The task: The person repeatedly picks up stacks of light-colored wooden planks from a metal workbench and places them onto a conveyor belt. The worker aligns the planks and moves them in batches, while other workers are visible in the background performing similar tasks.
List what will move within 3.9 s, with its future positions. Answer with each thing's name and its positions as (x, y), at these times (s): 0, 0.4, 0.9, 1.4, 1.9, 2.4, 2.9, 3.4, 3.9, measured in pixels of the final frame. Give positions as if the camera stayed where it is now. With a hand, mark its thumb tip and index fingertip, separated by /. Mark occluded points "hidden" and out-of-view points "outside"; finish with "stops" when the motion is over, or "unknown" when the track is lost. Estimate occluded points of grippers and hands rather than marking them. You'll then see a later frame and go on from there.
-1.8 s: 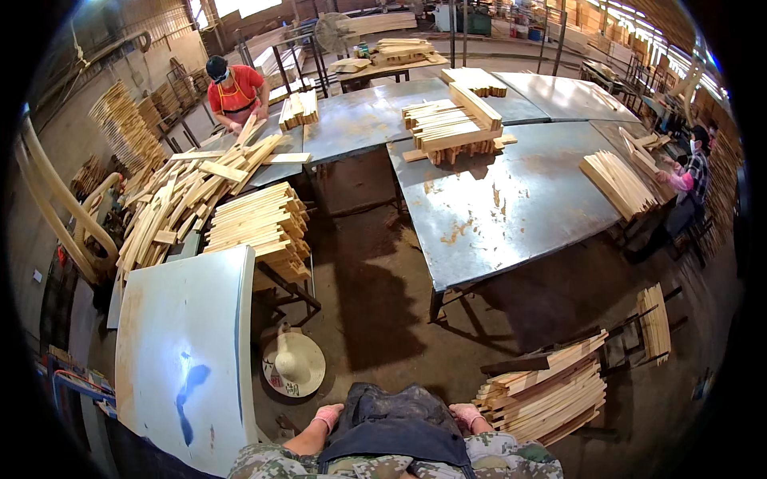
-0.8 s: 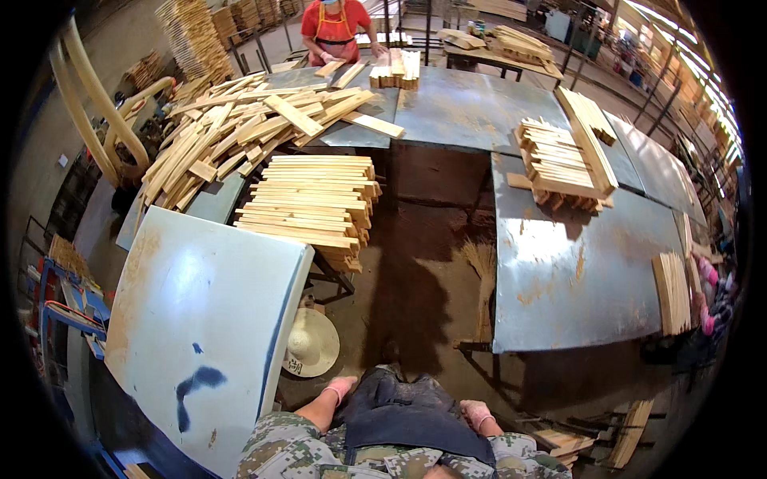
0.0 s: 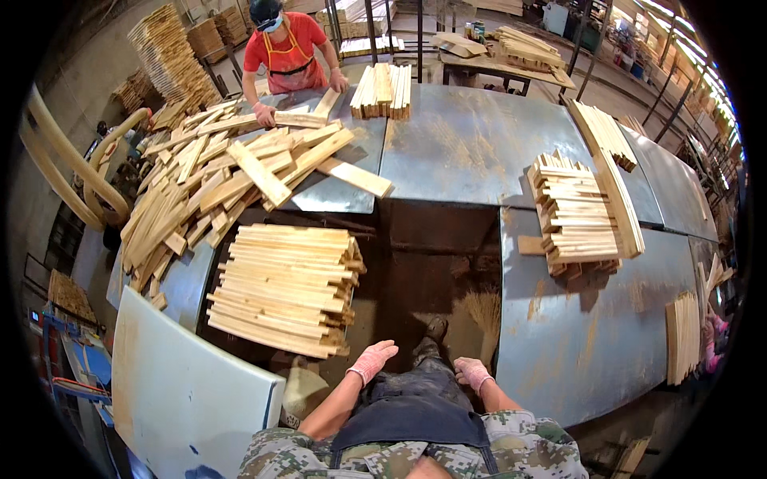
single flat wooden plank: (382, 84) (382, 84) (382, 84) (386, 81) (477, 89) (604, 167) (612, 196) (601, 182) (602, 179)
left hand: (397, 348)/(393, 342) (415, 273)/(411, 272) (413, 178)/(404, 178) (384, 108)/(372, 105) (463, 129)/(457, 122) (536, 196)/(537, 193) (493, 204)/(489, 204) (477, 190)/(468, 193) (370, 130)/(354, 137)
right hand: (455, 362)/(457, 365) (464, 287)/(466, 291) (456, 218)/(459, 219) (452, 204)/(453, 216) (486, 119)/(494, 127) (601, 186)/(604, 190) (613, 213)/(622, 203) (592, 188)/(605, 169) (458, 143)/(461, 143)

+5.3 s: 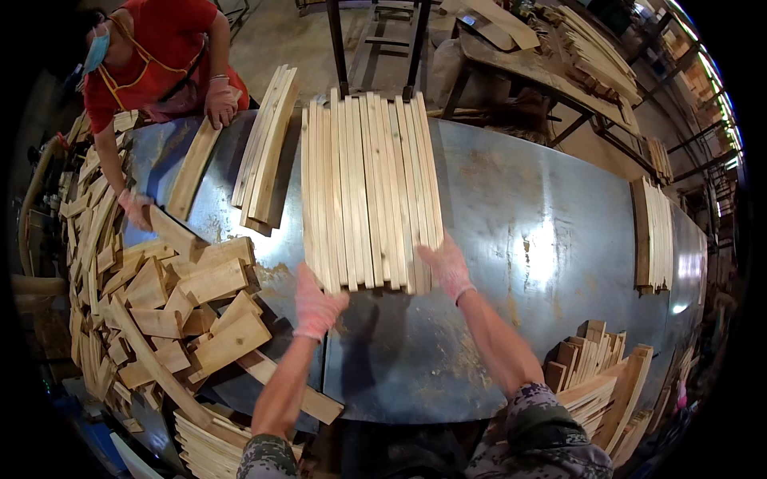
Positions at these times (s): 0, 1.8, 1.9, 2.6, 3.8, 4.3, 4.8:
bundle of pale wooden planks: (370, 194) (435, 350) (434, 347) (428, 345) (377, 473) outside outside
single narrow wooden plank: hidden (621, 398) (623, 400) (619, 419) hidden hidden hidden
left hand: (345, 294)/(318, 265) (375, 394)/(353, 373) (369, 392)/(347, 371) (367, 366)/(341, 347) outside/(312, 475) outside outside
right hand: (422, 250)/(432, 231) (607, 416)/(608, 414) (608, 417)/(610, 414) (586, 400)/(599, 386) (450, 410)/(445, 407) outside outside

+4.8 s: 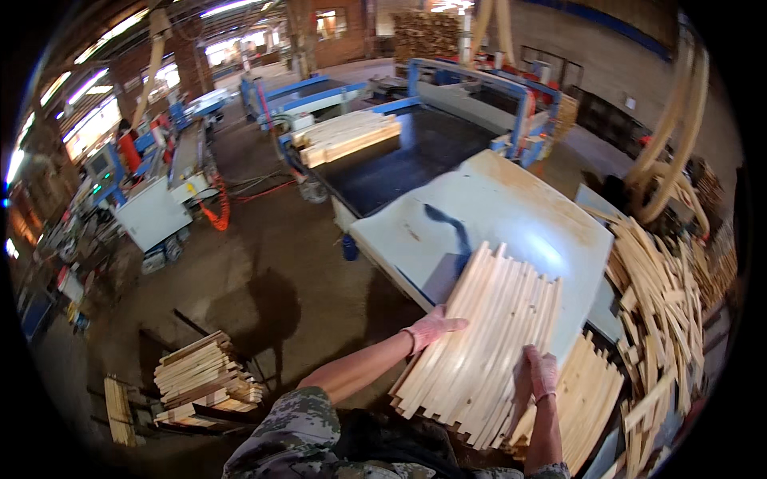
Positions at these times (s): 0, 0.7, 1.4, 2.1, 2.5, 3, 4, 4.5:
bundle of pale wooden planks: (482, 345) (443, 223) (371, 163) (385, 174) (346, 148) stops
left hand: (466, 323)/(457, 312) (437, 206)/(422, 188) (374, 149)/(366, 137) (385, 151)/(388, 140) (423, 223)/(440, 228) (399, 394)/(405, 403) outside (393, 423)/(396, 422)
right hand: (529, 348)/(535, 361) (478, 232)/(481, 240) (395, 165)/(412, 173) (339, 201)/(343, 201) (361, 299)/(370, 306) (322, 402)/(322, 403) (324, 445)/(319, 439) outside

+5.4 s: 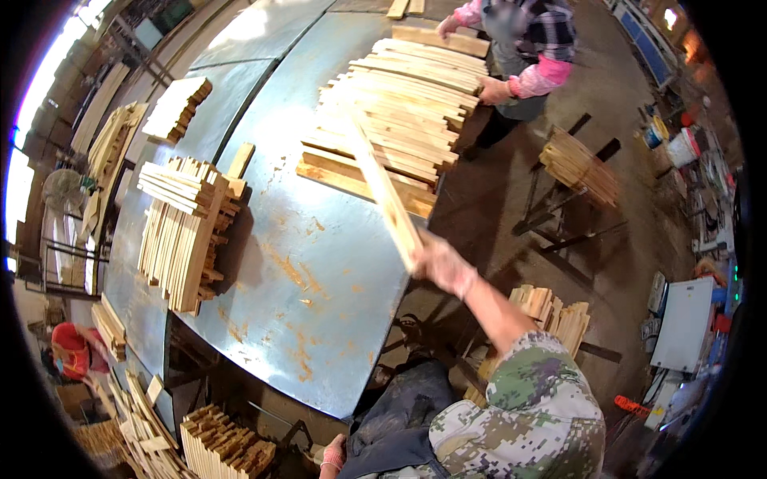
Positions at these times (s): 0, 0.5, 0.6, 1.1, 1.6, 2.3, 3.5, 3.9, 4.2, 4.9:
single wide wooden plank: (383, 192) (509, 356) (548, 373) (575, 384) (562, 362) (576, 370) hidden hidden hidden hidden
bundle of uneven pale wooden planks: (381, 134) (381, 134) (381, 134) (381, 134) (381, 134) (381, 134) (381, 134) (382, 138) (359, 157) (341, 179)
left hand: (346, 434)/(349, 439) (319, 411)/(327, 412) (320, 409)/(327, 409) (335, 425)/(335, 423) (352, 446)/(355, 450) (365, 444)/(364, 446) (364, 220)/(367, 230) (369, 195)/(371, 204) (337, 225)/(338, 231) (306, 222)/(304, 223)
right hand: (410, 259)/(405, 236) (468, 395)/(472, 377) (501, 404)/(509, 387) (553, 403)/(558, 403) (548, 378)/(544, 376) (557, 359)/(565, 349) (468, 129)/(478, 135) (473, 111)/(478, 115) (459, 158)/(457, 163) (394, 140)/(391, 142)

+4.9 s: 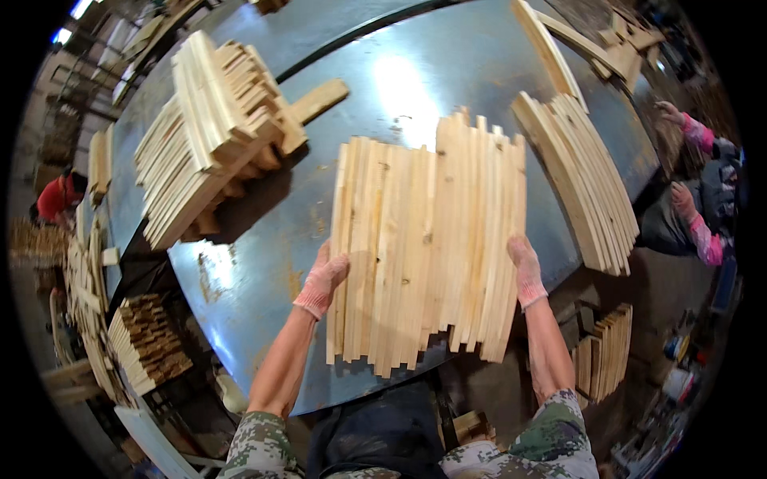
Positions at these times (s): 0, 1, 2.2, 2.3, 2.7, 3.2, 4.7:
bundle of uneven pale wooden planks: (425, 245) (219, 414) outside outside outside outside outside
left hand: (347, 257)/(347, 242) (198, 431)/(201, 409) outside outside outside outside outside
right hand: (515, 239)/(509, 228) (272, 410)/(276, 395) (160, 446)/(162, 446) (162, 449)/(164, 448) (180, 478)/(182, 477) (182, 478)/(184, 477) outside

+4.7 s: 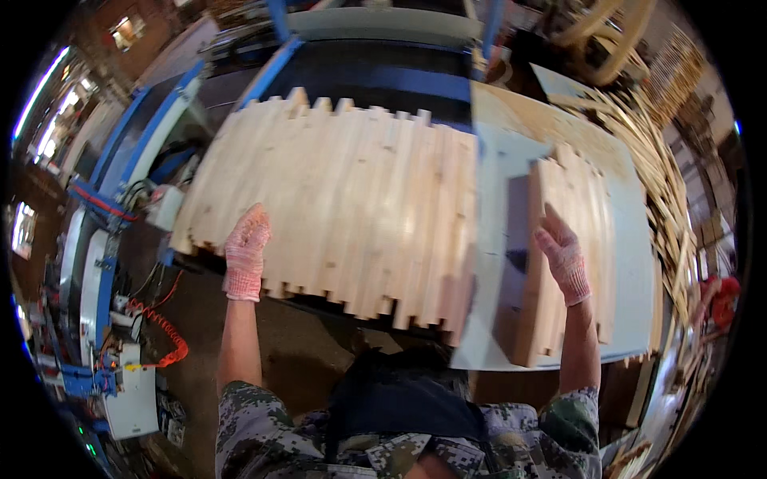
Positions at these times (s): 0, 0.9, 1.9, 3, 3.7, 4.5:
bundle of uneven pale wooden planks: (566, 254) (566, 254) (566, 254) (590, 260) (578, 238) (413, 218)
left hand: (266, 225)/(261, 209) (178, 218)/(174, 207) (330, 329)/(342, 332) (534, 265)/(525, 233) (545, 264)/(519, 232) (376, 263)/(347, 215)
right hand: (540, 232)/(549, 208) (487, 222)/(485, 217) (472, 242)/(479, 229) (513, 337)/(508, 325) (615, 257)/(607, 261) (463, 246)/(472, 245)

